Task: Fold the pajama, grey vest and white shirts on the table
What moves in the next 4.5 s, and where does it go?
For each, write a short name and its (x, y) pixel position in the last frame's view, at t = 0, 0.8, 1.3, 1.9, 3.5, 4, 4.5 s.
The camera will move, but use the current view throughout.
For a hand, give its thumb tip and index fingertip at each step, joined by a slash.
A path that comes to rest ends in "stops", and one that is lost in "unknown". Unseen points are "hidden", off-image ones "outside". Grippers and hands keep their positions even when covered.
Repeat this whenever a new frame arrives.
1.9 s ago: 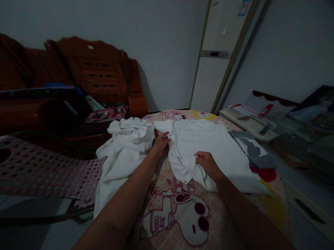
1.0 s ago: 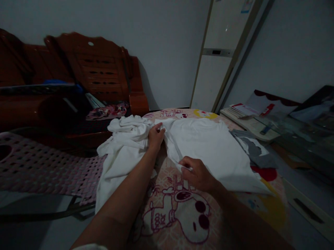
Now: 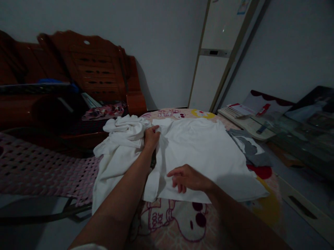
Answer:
white T-shirt: (197, 156) (197, 157) (200, 156) (208, 156) (204, 151) (203, 150) (204, 148)
left hand: (158, 134)/(159, 126) (157, 133)/(158, 126) (160, 132)/(160, 124) (177, 137)/(178, 127) (182, 104)/(183, 105) (172, 121)/(172, 122) unknown
right hand: (170, 179)/(166, 177) (152, 187)/(156, 188) (162, 198)/(167, 190) (197, 195)/(205, 191) (192, 162)/(196, 169) stops

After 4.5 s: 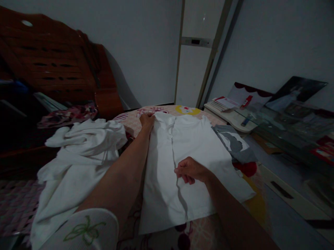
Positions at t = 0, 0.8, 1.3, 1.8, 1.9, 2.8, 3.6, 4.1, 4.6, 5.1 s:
white T-shirt: (187, 153) (187, 153) (187, 154) (189, 153) (190, 153) (190, 158) (188, 156) (189, 156) (188, 157) (188, 159)
right hand: (173, 171)/(180, 178) (173, 172)/(179, 178) (173, 177)/(179, 178) (180, 177)/(181, 178) (180, 177)/(182, 178) (186, 203)/(193, 202) (154, 211)/(152, 207) (188, 188)/(186, 190) (191, 213)/(197, 213) (190, 202)/(198, 209)

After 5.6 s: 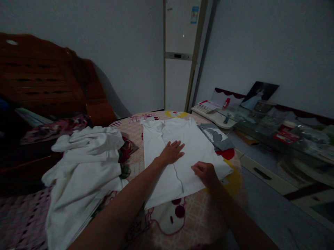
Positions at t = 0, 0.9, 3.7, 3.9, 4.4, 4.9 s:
white T-shirt: (176, 153) (177, 151) (167, 152) stops
left hand: (183, 153)/(184, 145) (195, 168)/(199, 157) (185, 175)/(186, 176) (186, 179)/(187, 182) (182, 157)/(184, 159) (183, 171)/(187, 158)
right hand: (192, 166)/(196, 173) (230, 161)/(230, 164) unknown

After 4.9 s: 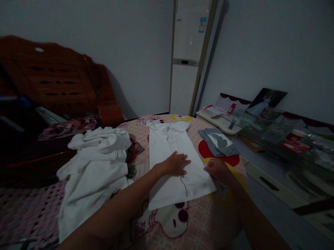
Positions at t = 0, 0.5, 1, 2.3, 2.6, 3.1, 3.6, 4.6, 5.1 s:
left hand: (186, 174)/(191, 162) (188, 183)/(195, 171) (189, 183)/(195, 172) (163, 180)/(162, 181) (155, 178)/(147, 185) (155, 183)/(149, 192) (154, 189)/(144, 199) (183, 189)/(188, 186) unknown
right hand: (206, 168)/(208, 170) (186, 148)/(186, 143) (185, 139)/(185, 135) (187, 185)/(180, 185) (190, 192)/(180, 192) (186, 190)/(182, 193) (180, 195)/(179, 197) (208, 168)/(210, 173) (206, 169)/(208, 174)

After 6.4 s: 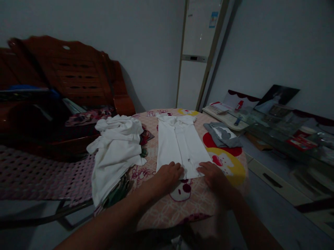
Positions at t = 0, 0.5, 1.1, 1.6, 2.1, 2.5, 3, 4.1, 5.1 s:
white T-shirt: (180, 143) (178, 134) (178, 132) (179, 146) (181, 161) (180, 160) (180, 160) (180, 158) (180, 157)
left hand: (175, 180)/(180, 176) (166, 138)/(174, 134) (167, 149)/(171, 148) (172, 165)/(174, 166) (157, 124)/(155, 123) (157, 126)/(156, 126) (158, 125)/(157, 125) (154, 122)/(153, 124) (153, 125)/(153, 125)
right hand: (208, 177)/(196, 171) (197, 136)/(192, 135) (193, 148)/(189, 148) (197, 170)/(195, 171) (201, 125)/(200, 129) (194, 123)/(194, 127) (192, 127)/(192, 126) (188, 123)/(187, 123) (176, 130)/(176, 129)

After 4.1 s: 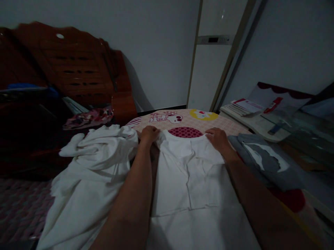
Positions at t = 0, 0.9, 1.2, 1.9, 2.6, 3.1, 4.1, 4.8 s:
left hand: (159, 131)/(158, 133) (157, 136)/(157, 135) (157, 136)/(159, 133) (159, 135)/(164, 134) (160, 131)/(162, 129) (163, 132)/(164, 131) (175, 138)/(177, 137) (175, 138)/(176, 137)
right hand: (207, 135)/(204, 133) (189, 145)/(188, 144) (191, 143)/(189, 139) (202, 150)/(200, 149) (200, 152)/(197, 150) (200, 154)/(197, 154) (195, 175)/(195, 171) (193, 161)/(203, 165)

